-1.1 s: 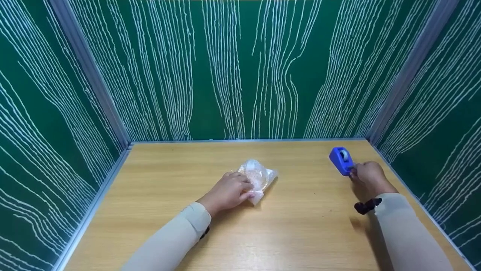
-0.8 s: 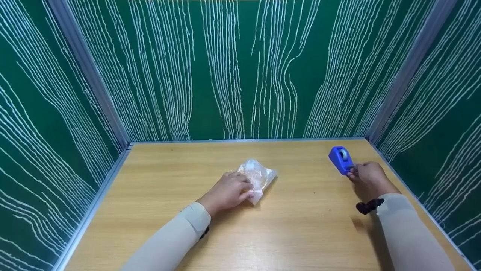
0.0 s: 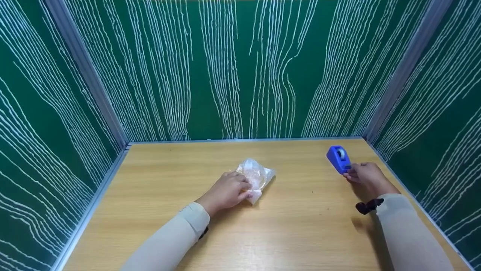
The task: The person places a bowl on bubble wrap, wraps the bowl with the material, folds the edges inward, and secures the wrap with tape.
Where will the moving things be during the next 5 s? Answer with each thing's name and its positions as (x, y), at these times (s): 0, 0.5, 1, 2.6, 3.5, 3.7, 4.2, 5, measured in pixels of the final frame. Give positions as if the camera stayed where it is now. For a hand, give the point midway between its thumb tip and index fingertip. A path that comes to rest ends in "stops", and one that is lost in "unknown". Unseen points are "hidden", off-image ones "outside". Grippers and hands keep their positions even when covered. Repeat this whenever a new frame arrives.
right hand: (368, 164) (366, 165) (365, 167) (358, 167) (279, 175) (273, 176) (264, 181) (270, 181)

